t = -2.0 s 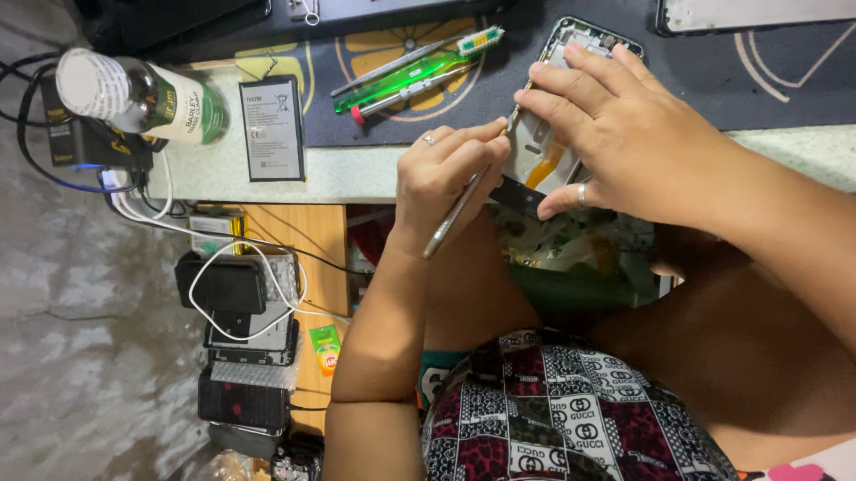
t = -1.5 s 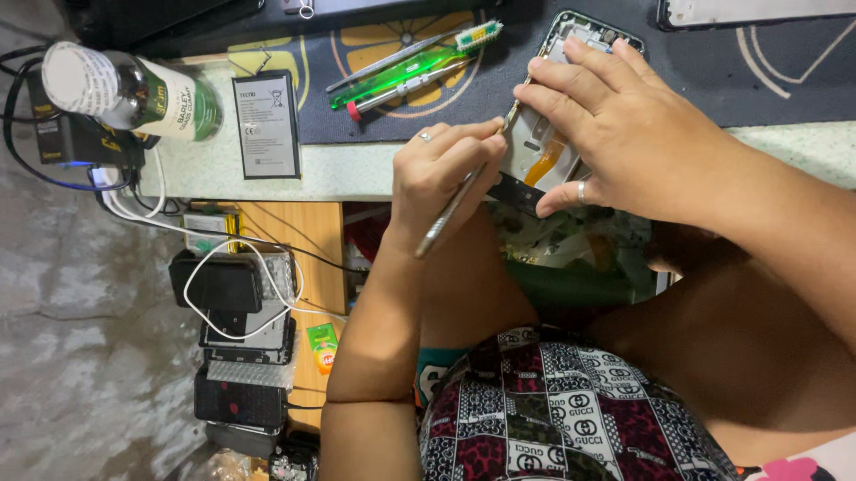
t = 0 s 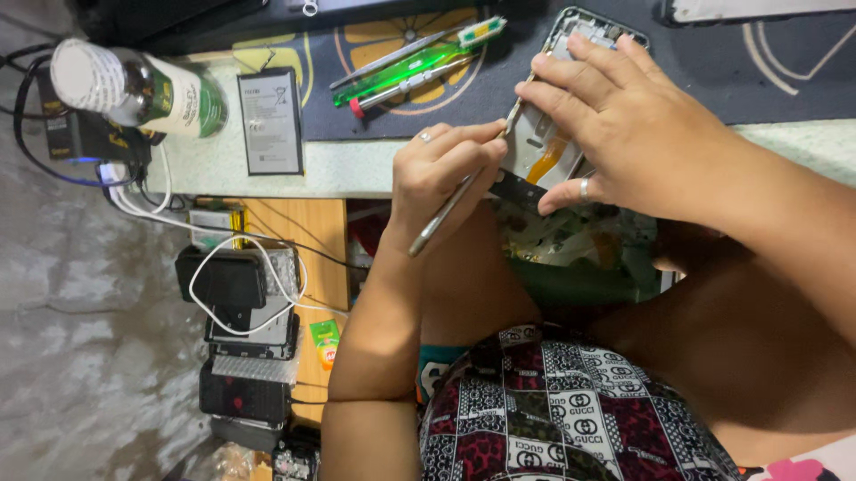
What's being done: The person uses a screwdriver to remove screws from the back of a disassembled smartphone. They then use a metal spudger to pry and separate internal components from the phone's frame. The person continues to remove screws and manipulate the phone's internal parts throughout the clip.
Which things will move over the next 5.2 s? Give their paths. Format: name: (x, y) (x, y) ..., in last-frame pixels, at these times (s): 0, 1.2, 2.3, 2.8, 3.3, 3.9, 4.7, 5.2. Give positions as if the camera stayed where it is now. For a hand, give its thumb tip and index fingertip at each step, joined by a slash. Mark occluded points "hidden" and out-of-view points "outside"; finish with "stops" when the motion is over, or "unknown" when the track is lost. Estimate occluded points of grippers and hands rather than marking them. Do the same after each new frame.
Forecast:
disassembled smartphone frame: (554, 123) (556, 147) (572, 119) (565, 147) stops
metal spudger: (453, 199) (462, 208) (461, 210) (458, 248) (481, 241) (497, 237) stops
left hand: (503, 152)/(497, 152) (503, 153)/(497, 155) (503, 156)/(494, 152) (504, 197)/(492, 197) (519, 182)/(510, 178) (524, 180)/(517, 175) (519, 184)/(518, 170) (523, 177)/(517, 174)
right hand: (551, 211)/(527, 85) (529, 112)/(530, 103) (610, 204)/(599, 152) (607, 230)/(617, 187) stops

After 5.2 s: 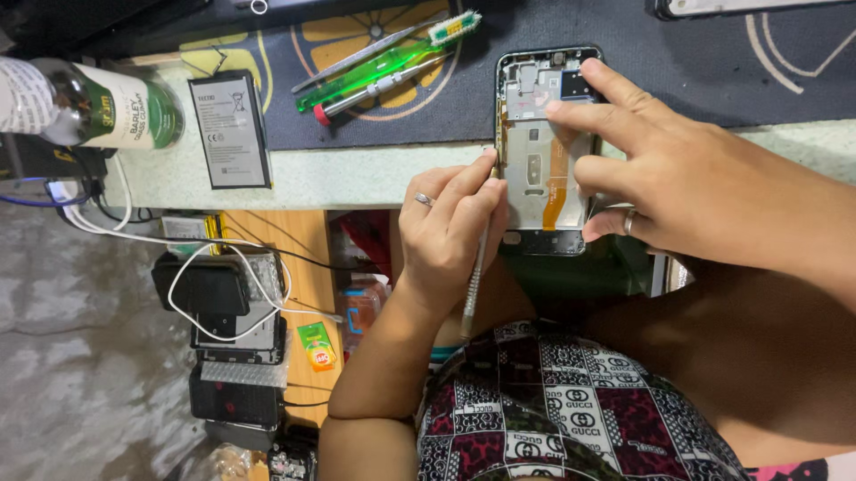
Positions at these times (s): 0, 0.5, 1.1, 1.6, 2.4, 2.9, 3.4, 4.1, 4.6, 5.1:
disassembled smartphone frame: (546, 151) (550, 151) (546, 154) (546, 155) (551, 159) (566, 155) (580, 161) (580, 134) (582, 126) (587, 126)
metal spudger: (480, 254) (488, 211) (492, 195) (486, 173) (477, 209) (458, 243) (471, 253) (456, 245) (435, 232) (444, 224)
left hand: (502, 183)/(495, 182) (503, 148)/(502, 133) (505, 134)/(502, 123) (503, 96)/(496, 104) (497, 139)/(492, 132) (476, 183)/(473, 173) (487, 192)/(482, 183) (472, 183)/(465, 180) (475, 185)/(472, 172) (489, 168)/(483, 163)
right hand: (594, 234)/(603, 192) (598, 235)/(595, 189) (596, 232)/(588, 188) (600, 231)/(597, 186) (538, 253)/(543, 169) (598, 226)/(529, 175) (622, 232)/(537, 193) (605, 207)/(543, 189) (609, 194)/(552, 185) (611, 193)/(549, 190)

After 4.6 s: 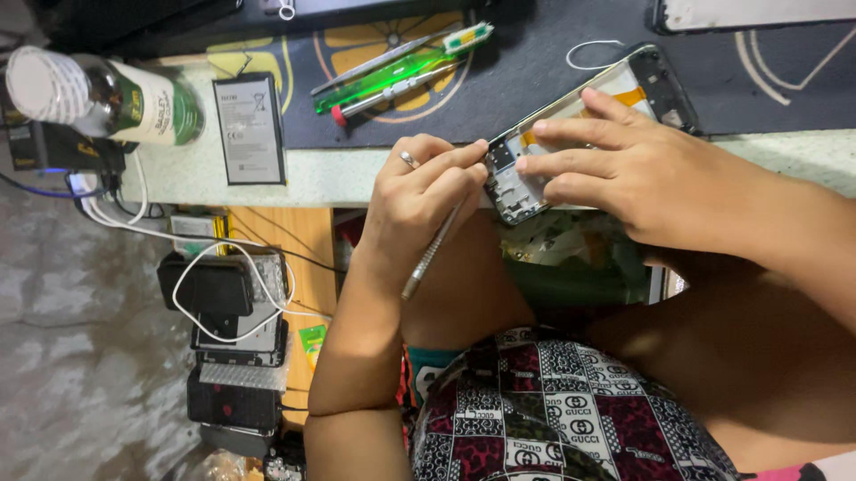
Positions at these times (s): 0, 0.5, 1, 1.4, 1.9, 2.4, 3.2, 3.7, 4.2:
disassembled smartphone frame: (584, 132) (589, 132) (568, 138) (566, 138) (562, 140) (565, 140) (558, 142) (548, 152) (544, 148)
metal spudger: (443, 228) (453, 220) (464, 236) (476, 215) (463, 217) (457, 212) (501, 161) (359, 147) (425, 84)
left hand: (483, 185)/(480, 171) (496, 169)/(491, 163) (491, 185)/(489, 182) (507, 165)/(503, 159) (505, 164)/(496, 162) (504, 162)/(488, 165) (535, 118)/(533, 98) (394, 121)/(367, 145) (427, 101)/(411, 91)
right hand: (610, 198)/(555, 188) (611, 197)/(552, 193) (611, 180)/(564, 175) (605, 184)/(561, 181) (613, 194)/(564, 186) (613, 195)/(567, 186) (612, 192)/(564, 186) (598, 132)/(555, 104) (582, 87)/(584, 84)

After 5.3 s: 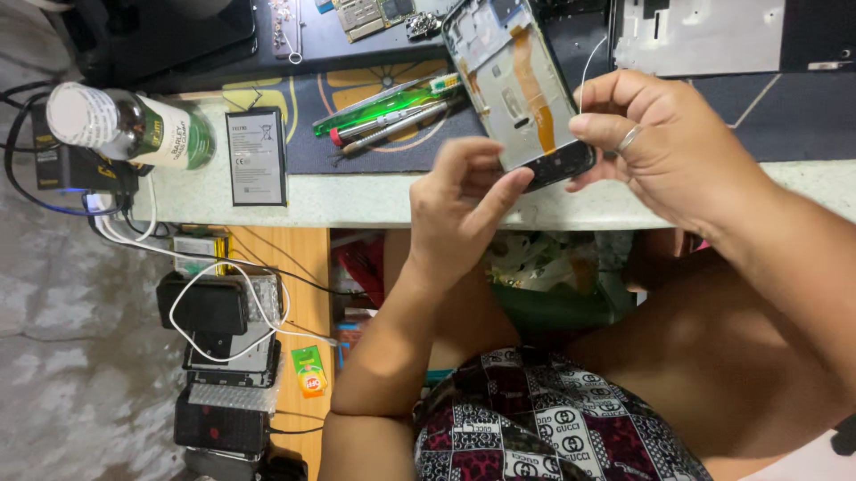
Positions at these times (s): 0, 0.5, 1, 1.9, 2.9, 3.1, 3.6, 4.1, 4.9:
disassembled smartphone frame: (518, 87) (538, 102) (536, 106) (551, 135) (545, 154) stops
left hand: (512, 177)/(490, 157) (464, 151)/(446, 128) (507, 178)/(456, 108) (493, 198)/(493, 158) (491, 197)/(484, 187) (490, 197)/(481, 189) (482, 231)/(494, 192) (512, 229)/(522, 188) (537, 233)/(559, 190)
right hand: (580, 121)/(568, 111) (563, 164)/(547, 128) (529, 168)/(520, 135) (555, 193)/(549, 183) (544, 202)/(549, 187) (547, 200)/(549, 186) (548, 199)/(554, 188) (564, 205)/(563, 191) (651, 216)/(591, 188)

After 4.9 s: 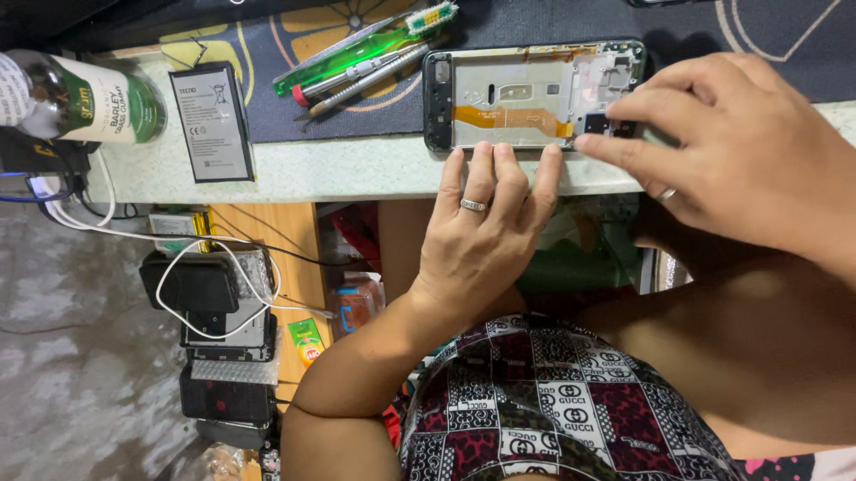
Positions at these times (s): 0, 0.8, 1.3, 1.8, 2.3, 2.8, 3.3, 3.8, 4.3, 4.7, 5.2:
disassembled smartphone frame: (534, 96) (536, 94) (537, 93) (535, 99) (530, 93) (534, 89) (552, 85) (550, 87) (539, 91) (539, 94) (544, 86)
metal spudger: (366, 81) (366, 81) (366, 81) (366, 81) (366, 81) (366, 81) (384, 58) (375, 67) (300, 34) (287, 20) (287, 20)
red-capped screwdriver: (353, 76) (353, 76) (353, 76) (353, 76) (353, 76) (353, 76) (353, 76) (353, 76) (353, 76) (334, 80) (249, 105)
left hand: (526, 194)/(550, 144) (537, 194)/(551, 141) (534, 190)/(548, 136) (538, 197)/(546, 139) (438, 157)/(428, 136) (443, 146)/(437, 134) (375, 85)/(364, 63) (333, 105)/(361, 69) (329, 70)/(321, 44) (336, 94)/(339, 88) (318, 101)/(298, 69)
right hand: (656, 168)/(588, 138) (641, 174)/(583, 141) (584, 164)/(554, 124) (579, 155)/(566, 130) (486, 151)/(440, 112) (492, 142)/(448, 110) (503, 154)/(471, 116) (491, 157)/(466, 122) (486, 161)/(459, 126) (450, 145)/(458, 120) (455, 131)/(451, 114)

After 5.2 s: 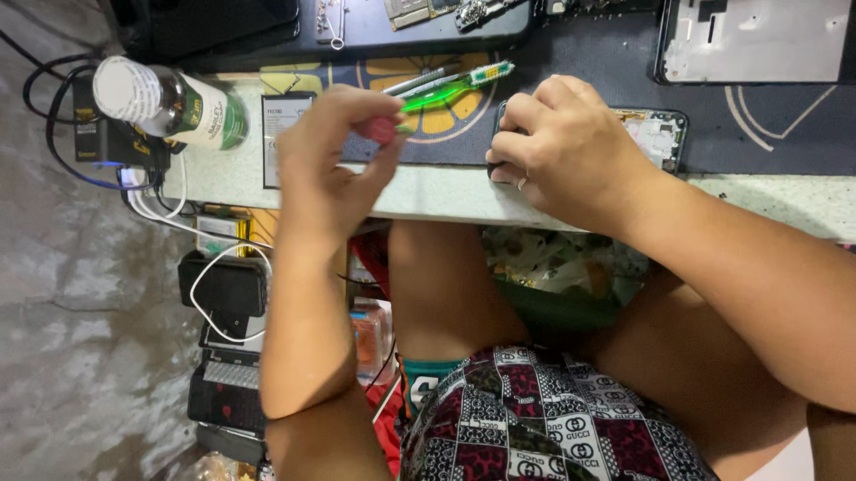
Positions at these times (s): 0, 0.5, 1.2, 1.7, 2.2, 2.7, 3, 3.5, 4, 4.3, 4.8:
red-capped screwdriver: (388, 130) (387, 85) outside outside outside outside outside outside outside outside outside
left hand: (398, 133)/(393, 106) (412, 101)/(340, 62) (454, 6)/outside (447, 10)/outside (462, 13)/outside (426, 9)/outside (397, 24)/(305, 6) (410, 20)/outside (409, 18)/outside (412, 14)/outside (410, 2)/outside
right hand: (505, 173)/(505, 157) (510, 119)/(520, 120) (539, 4)/outside (524, 21)/(526, 18) (529, 9)/(533, 16) outside (512, 1)/(508, 16) stops

